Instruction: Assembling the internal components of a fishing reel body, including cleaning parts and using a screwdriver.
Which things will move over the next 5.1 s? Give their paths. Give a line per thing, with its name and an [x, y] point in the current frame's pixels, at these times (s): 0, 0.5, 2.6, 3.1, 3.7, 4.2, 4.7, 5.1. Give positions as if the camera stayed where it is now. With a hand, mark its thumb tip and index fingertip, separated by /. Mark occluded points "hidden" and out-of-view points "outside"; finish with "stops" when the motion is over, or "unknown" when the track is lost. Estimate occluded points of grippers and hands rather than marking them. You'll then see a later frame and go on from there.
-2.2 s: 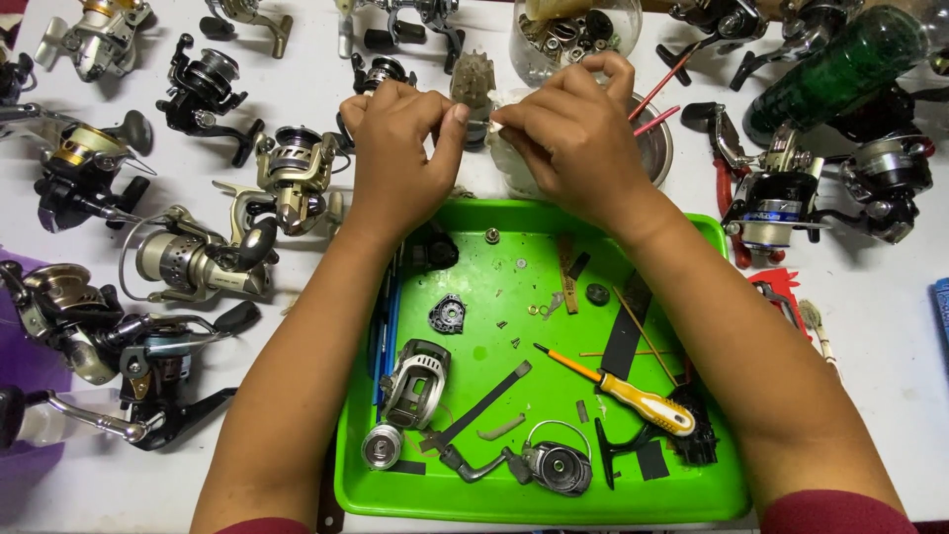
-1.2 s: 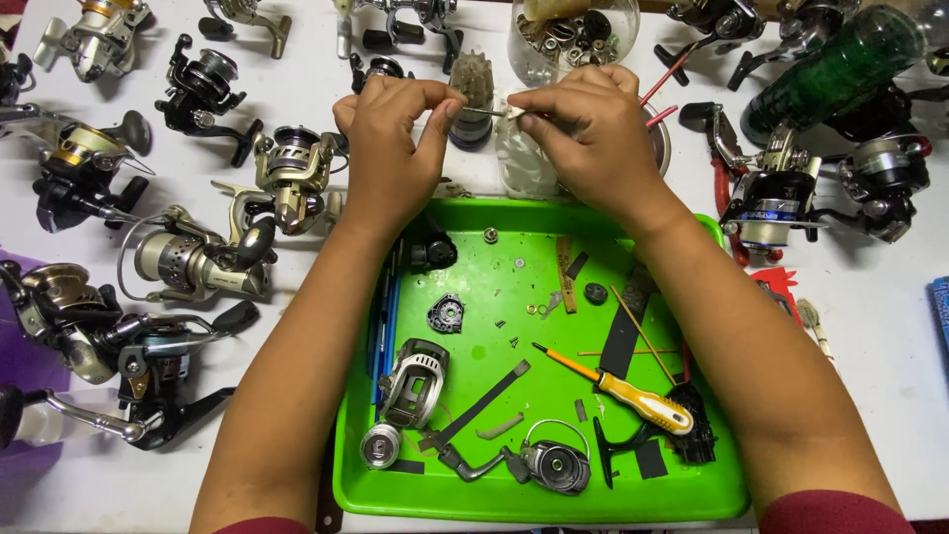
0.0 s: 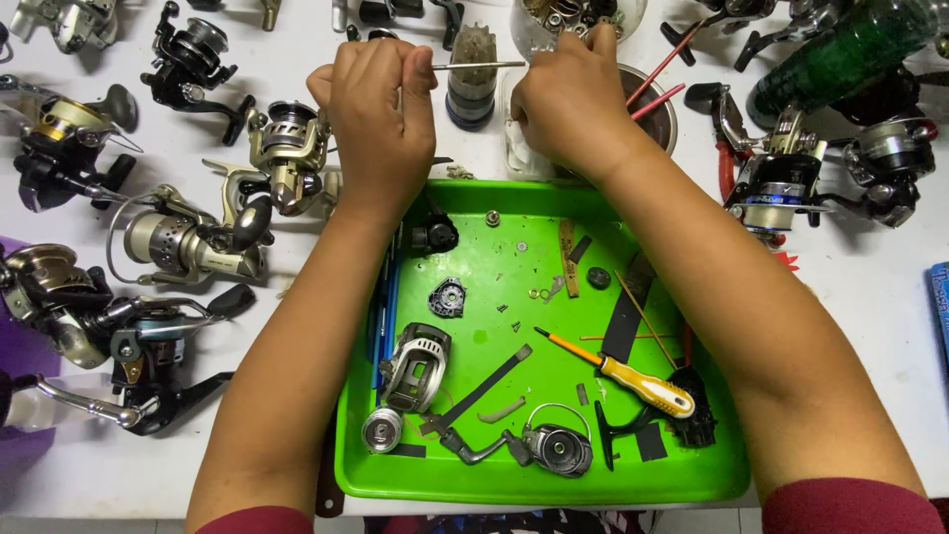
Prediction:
thin metal shaft: [474, 65] [492, 113] hidden hidden hidden hidden hidden hidden
black reel body with T-shaped foot: [433, 233] [433, 233] [433, 233] [432, 238] [486, 213] [530, 238] [509, 236] [513, 243]
round drive gear with axle: hidden hidden hidden hidden hidden [540, 240] [519, 236] [521, 243]
left hand: [421, 53]/[424, 90] [472, 92]/[459, 111] [483, 106]/[449, 136] unknown
right hand: [537, 111]/[528, 114] [516, 113]/[525, 91] unknown

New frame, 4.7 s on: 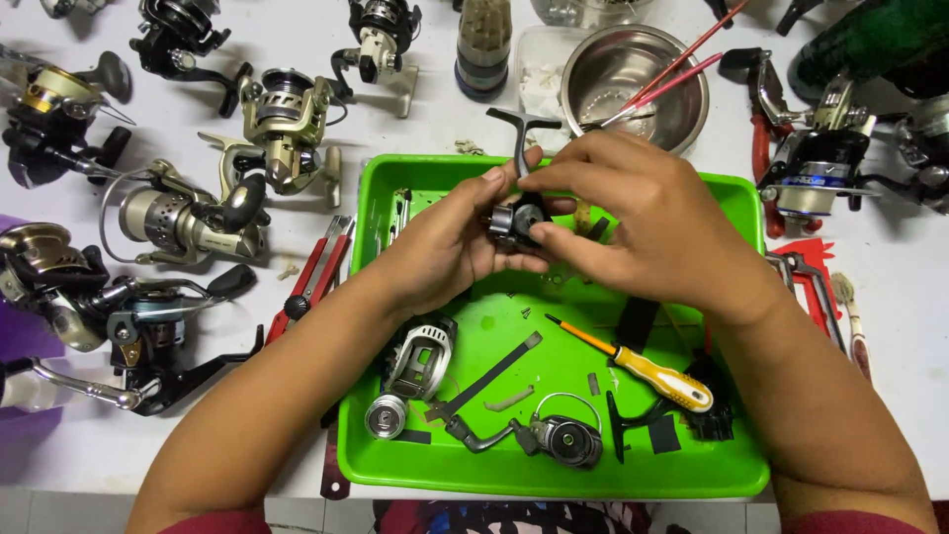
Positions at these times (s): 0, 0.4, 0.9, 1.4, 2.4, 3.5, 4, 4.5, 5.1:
black reel body with T-shaped foot: [519, 220] [523, 225] [527, 231] [523, 213] [491, 211] [478, 244] stops
round drive gear with axle: [529, 220] [532, 226] [536, 231] [538, 209] [574, 152] [580, 160] [599, 137] [586, 144] [579, 151]
left hand: [502, 175]/[551, 165] [510, 211]/[547, 164] [517, 220]/[548, 168] [517, 203]/[540, 150] [480, 208]/[486, 162] [487, 170]/[482, 128] [559, 139]/[571, 105] [569, 149]/[558, 133] [560, 150]/[552, 139]
right hand: [534, 229]/[525, 183] [538, 232]/[531, 202] [531, 238]/[537, 208] [537, 219]/[546, 193] [584, 163]/[580, 136] [585, 165]/[577, 135] [608, 142]/[602, 123] [597, 154]/[592, 132] [581, 171]/[578, 133]

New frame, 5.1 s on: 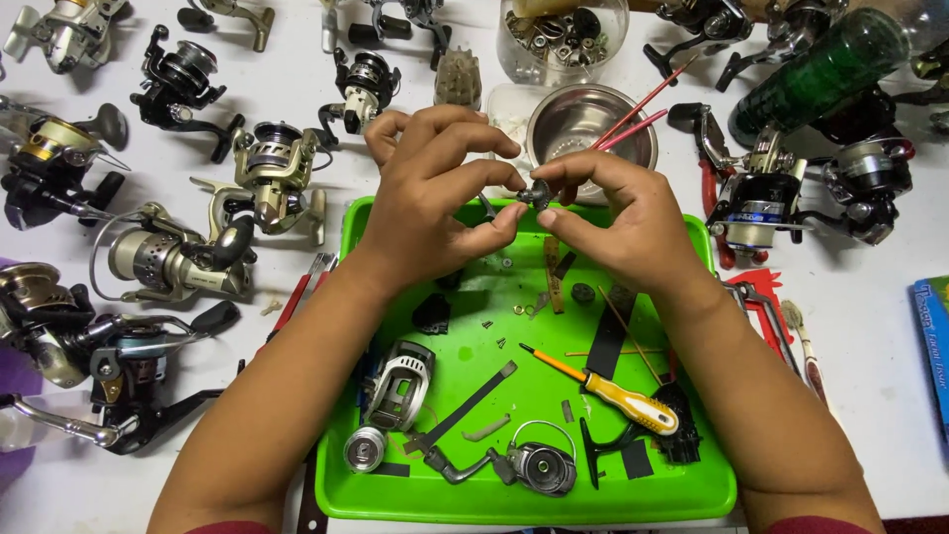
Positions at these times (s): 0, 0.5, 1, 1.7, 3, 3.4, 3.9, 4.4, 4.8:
round drive gear with axle: [538, 194] [539, 200] [540, 198] [538, 200] [554, 176] [560, 168] [564, 169] [543, 186] [538, 196]
left hand: [521, 194]/[513, 185] [527, 200]/[519, 188] [521, 197]/[516, 183] [525, 206]/[521, 190] [440, 196]/[447, 132] [444, 197]/[426, 140] [535, 182]/[545, 143] [524, 187]/[525, 143] [522, 204]/[532, 128]
right hand: [542, 212]/[538, 179] [543, 219]/[539, 179] [540, 212]/[546, 182] [536, 215]/[544, 185] [552, 191]/[563, 161] [559, 183]/[572, 152] [562, 184]/[575, 151] [545, 205]/[551, 169] [537, 215]/[542, 180]

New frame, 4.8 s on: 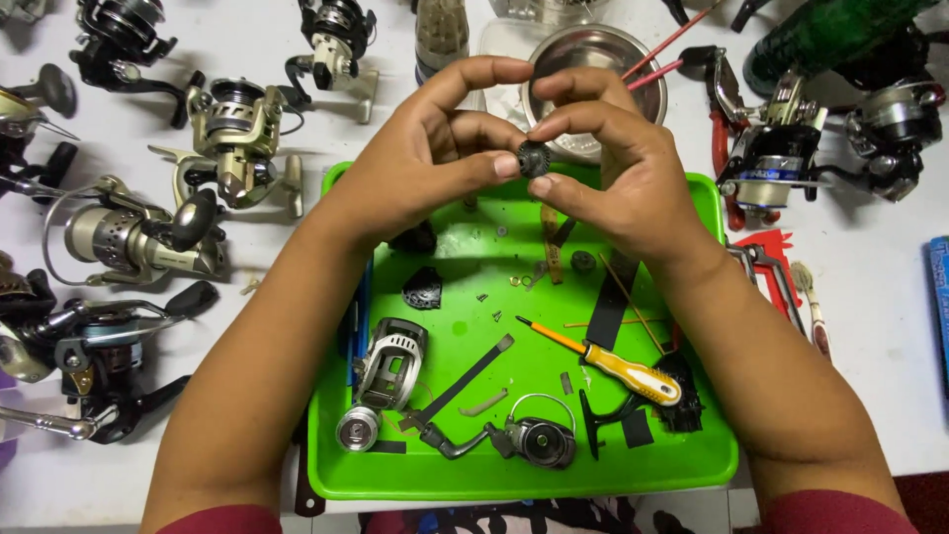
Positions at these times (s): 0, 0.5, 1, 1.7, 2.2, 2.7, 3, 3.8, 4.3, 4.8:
round drive gear with axle: [532, 159] [506, 146] [504, 150] [501, 145] [498, 137] [512, 139] [513, 145] [512, 144] [519, 150] [521, 156]
long wooden stick: [630, 301] [630, 301] [628, 298] [693, 205] [727, 180] [735, 65] [666, 110] [637, 163] [644, 178] [646, 176]
left hand: [513, 169]/[524, 78] [497, 160]/[489, 71] [499, 162]/[480, 102] [496, 158]/[487, 79] [491, 150]/[484, 75] [511, 149]/[502, 93] [516, 149]/[507, 94] [514, 147]/[503, 90] [519, 167]/[508, 87] [524, 177]/[511, 91]
right hand: [531, 181]/[536, 141] [607, 130]/[620, 89] [645, 311]/[646, 279] [694, 209]/[690, 190] [721, 189]/[725, 175] [659, 91]/[719, 70] [607, 130]/[646, 107] [582, 161]/[611, 153] [590, 172]/[620, 169] [596, 172]/[630, 162]

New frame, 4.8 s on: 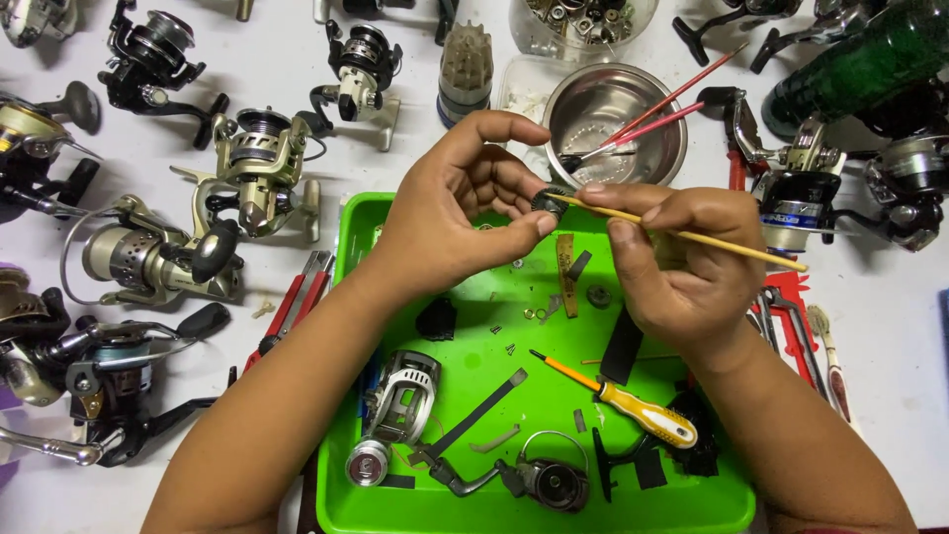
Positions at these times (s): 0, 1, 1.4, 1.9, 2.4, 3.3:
round drive gear with axle: [549, 205] [544, 196] [535, 185] [540, 188] [541, 187] [545, 193]
long wooden stick: [676, 231] [728, 247] [711, 176] [701, 182] [698, 194] [710, 202]
left hand: [551, 226]/[541, 139] [546, 213]/[534, 136] [533, 189]/[523, 135] [535, 194]/[523, 139] [538, 194]/[522, 138] [544, 199]/[528, 139]
right hand: [625, 224]/[662, 219] [658, 230]/[709, 228] [651, 187]/[678, 175] [640, 186]/[668, 178] [630, 193]/[662, 187] [641, 195]/[676, 191]

